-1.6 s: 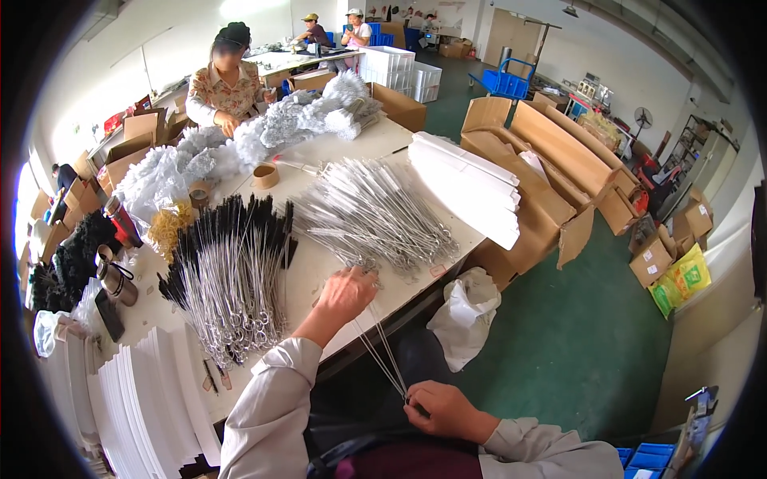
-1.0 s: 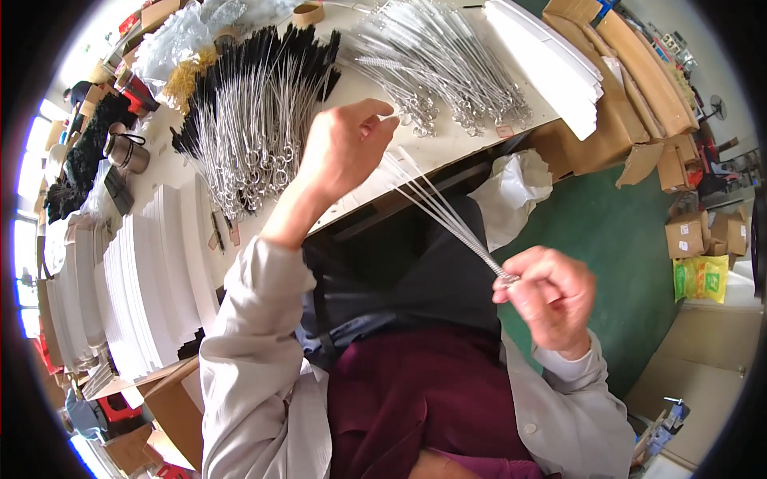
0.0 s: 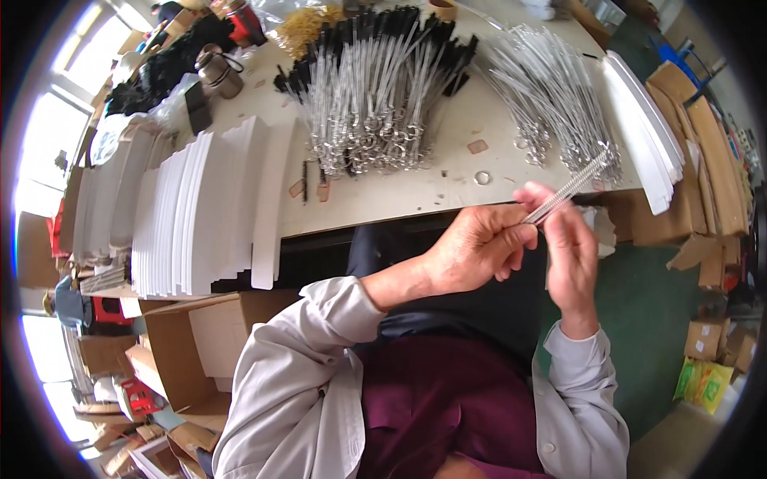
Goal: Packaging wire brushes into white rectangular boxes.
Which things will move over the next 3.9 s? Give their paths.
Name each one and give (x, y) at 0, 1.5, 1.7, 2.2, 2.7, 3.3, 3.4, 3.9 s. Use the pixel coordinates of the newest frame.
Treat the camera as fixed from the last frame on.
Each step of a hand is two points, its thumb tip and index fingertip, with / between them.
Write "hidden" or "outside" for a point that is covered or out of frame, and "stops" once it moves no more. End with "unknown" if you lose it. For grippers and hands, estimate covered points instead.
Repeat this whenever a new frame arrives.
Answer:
bunch of white-bristled wire brushes: (536, 216) (502, 191) (501, 192) (493, 181) (379, 129) (455, 125) (475, 126) (447, 121)
bunch of black-bristled wire brushes: hidden hidden hidden (337, 94) (337, 80) (240, 98) (242, 104) (389, 150)
left hand: (530, 229)/(529, 248) (341, 127)/(338, 125) (348, 132)/(340, 135) (337, 108)/(334, 109) (329, 101)/(326, 103) (110, 87)/(135, 68) (123, 69)/(153, 48) (295, 55)/(320, 43)
right hand: (558, 213)/(535, 190) (493, 169)/(482, 184) (493, 169)/(482, 184) (483, 157)/(472, 176) (368, 82)/(353, 96) (451, 81)/(435, 96) (471, 83)/(452, 98) (433, 110)/(412, 139)

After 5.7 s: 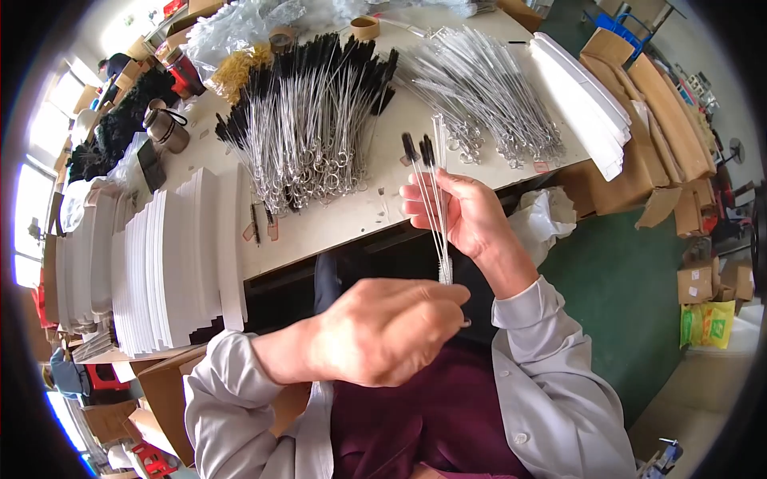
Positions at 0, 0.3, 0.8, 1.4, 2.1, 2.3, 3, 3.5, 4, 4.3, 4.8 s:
bunch of white-bristled wire brushes: (442, 204) (446, 208) (457, 213) (434, 229) (379, 268) (366, 296) (373, 285) (381, 279) (386, 267) (395, 262) (391, 262)
bunch of black-bristled wire brushes: (434, 218) (442, 212) (456, 200) (430, 222) (375, 266) (361, 293) (369, 285) (375, 278) (377, 267) (393, 267) hidden
long white cardboard box: (230, 245) (230, 245) (230, 245) (242, 253) (239, 230) (252, 220) (252, 218) (277, 220) (258, 231) (291, 229) (294, 246)
left hand: (442, 327)/(443, 319) (448, 336)/(453, 323) (316, 267)/(298, 251) (253, 284)/(233, 280) (222, 247)/(259, 205) (232, 229)/(269, 189) (251, 216)/(276, 190) (295, 226)/(328, 216) (270, 223)/(298, 214) (312, 228)/(339, 222) (334, 240)/(364, 230)
right hand: (441, 168)/(414, 179) (444, 167)/(419, 174) (454, 161)/(428, 177) (426, 200)/(411, 217) (388, 277)/(386, 291) (379, 300)/(381, 306) (385, 292)/(387, 302) (381, 280)/(385, 297) (418, 288)/(422, 286) (383, 279)/(385, 258) (390, 240)/(396, 258)

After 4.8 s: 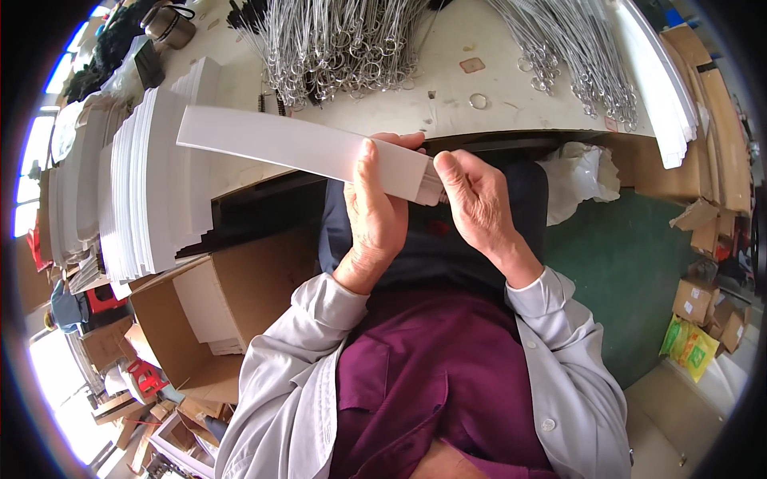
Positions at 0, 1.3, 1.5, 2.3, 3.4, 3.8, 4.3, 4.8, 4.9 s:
bunch of white-bristled wire brushes: (431, 183) (453, 193) (449, 191) (449, 193) (455, 195) (458, 193) (453, 199) stops
long white cardboard box: (309, 148) (383, 234) (381, 233) (380, 236) (385, 241) stops
left hand: (363, 145)/(403, 138) (405, 239)/(399, 191) (403, 240)/(393, 194) (403, 239)/(393, 193) (405, 247)/(397, 200) (410, 251)/(404, 203) (413, 248)/(406, 207) stops
right hand: (437, 156)/(436, 179) (467, 180)/(465, 178) (459, 187)/(464, 178) (464, 187)/(469, 183) (468, 183)/(467, 175) (456, 189)/(460, 176) (457, 188)/(456, 183) (458, 197)/(463, 195) (457, 198)/(462, 196)

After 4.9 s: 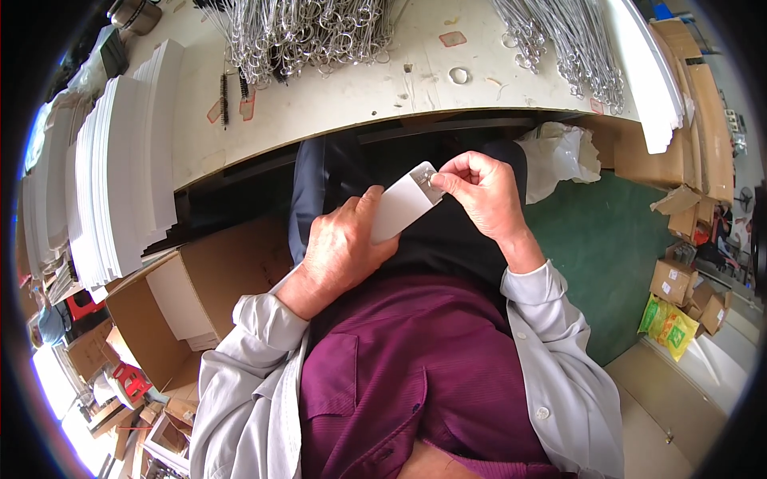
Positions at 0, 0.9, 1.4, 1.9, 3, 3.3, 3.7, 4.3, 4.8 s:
long white cardboard box: (364, 229) (365, 227) (367, 229) (380, 224) (399, 227) (398, 225) (401, 225) (399, 228) (389, 215)
left hand: (389, 231)/(379, 193) (388, 231)/(379, 189) (389, 233)/(377, 188) (403, 237)/(395, 178) (419, 232)/(410, 188) (418, 232)/(401, 188) (417, 232)/(403, 193) (416, 234)/(403, 195) (405, 222)/(387, 184)
right hand: (433, 178)/(439, 176) (431, 195)/(432, 178) (435, 198)/(432, 186) (440, 196)/(431, 187) (421, 203)/(419, 192) (414, 215)/(411, 193) (412, 204)/(409, 198) (417, 195)/(420, 205) (396, 216)/(398, 179)

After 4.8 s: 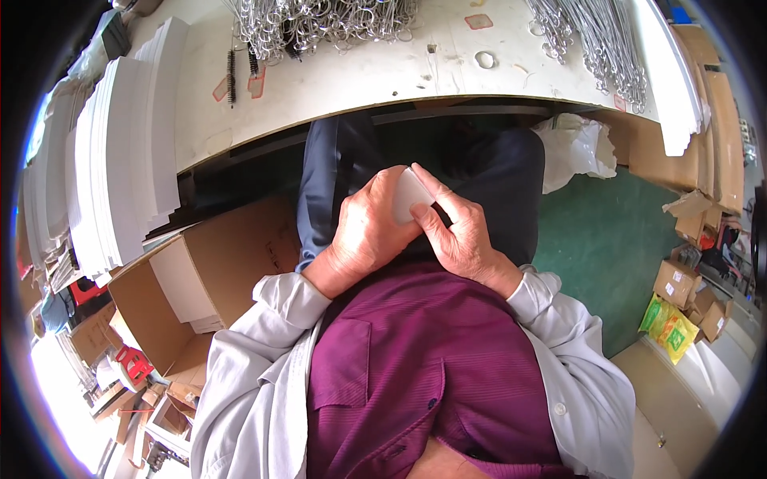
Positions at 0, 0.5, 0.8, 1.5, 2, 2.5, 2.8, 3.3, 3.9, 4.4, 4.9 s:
long white cardboard box: (405, 204) (373, 223) (251, 178) hidden hidden hidden hidden hidden hidden hidden hidden
long white cardboard box: hidden hidden hidden hidden (667, 74) (667, 74) (668, 68) (697, 59) (444, 111) (425, 103) (396, 128)
left hand: (421, 211)/(404, 170) (395, 228)/(380, 196) (256, 192)/(242, 177) (178, 90)/(174, 69) (253, 91)/(245, 74) (296, 92)/(297, 82) (300, 91)/(299, 84) (326, 104)/(327, 84) (452, 142)/(496, 82) (441, 121)/(462, 64) (426, 143)/(447, 89)
right hand: (414, 205)/(417, 166) (436, 170)/(427, 143) (459, 103)/(456, 91) (475, 74)/(475, 68) (583, 92)/(589, 87) (653, 130)/(674, 121) (656, 131)/(675, 122) (664, 126)/(686, 119) (500, 158)/(509, 110) (509, 132)/(534, 94) (486, 136)/(495, 120)

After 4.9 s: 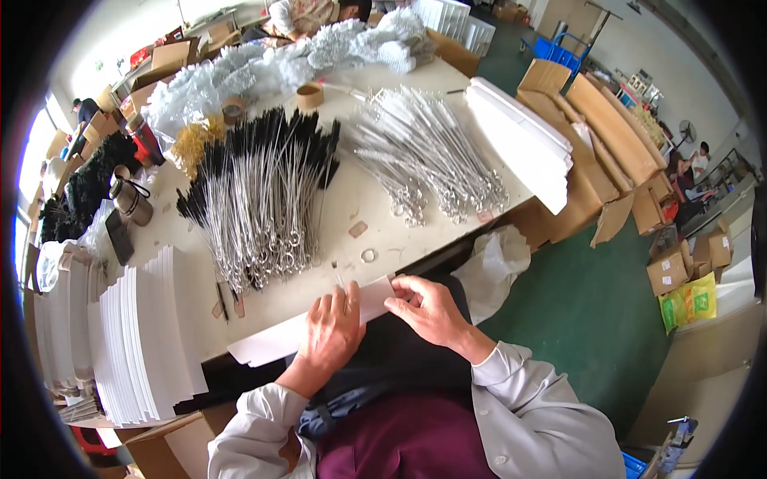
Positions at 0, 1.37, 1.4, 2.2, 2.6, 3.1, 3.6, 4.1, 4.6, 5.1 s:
long white cardboard box: (324, 321) (336, 323) (336, 323) (305, 294) (319, 296) (332, 298) (325, 357) (331, 367) (310, 334) (315, 327)
small metal ring: (368, 255) (368, 255) (368, 255) (368, 255) (368, 255) (368, 255) (368, 255) (368, 255) (383, 243) hidden
left hand: (355, 322)/(352, 283) (347, 336)/(335, 299) (348, 336)/(337, 301) (322, 303)/(301, 273) (329, 319)/(306, 286) (271, 340)/(264, 306) (333, 369)/(322, 338) (346, 382)/(327, 352) (327, 356)/(299, 325) (332, 351)/(304, 320)
right hand: (387, 303)/(392, 288) (383, 324)/(372, 287) (381, 324)/(369, 288) (361, 281)/(343, 255) (352, 307)/(333, 269) (399, 272)/(381, 245) (392, 318)/(377, 289) (386, 278)/(380, 267) (389, 244)/(389, 243) (372, 112)/(369, 120)

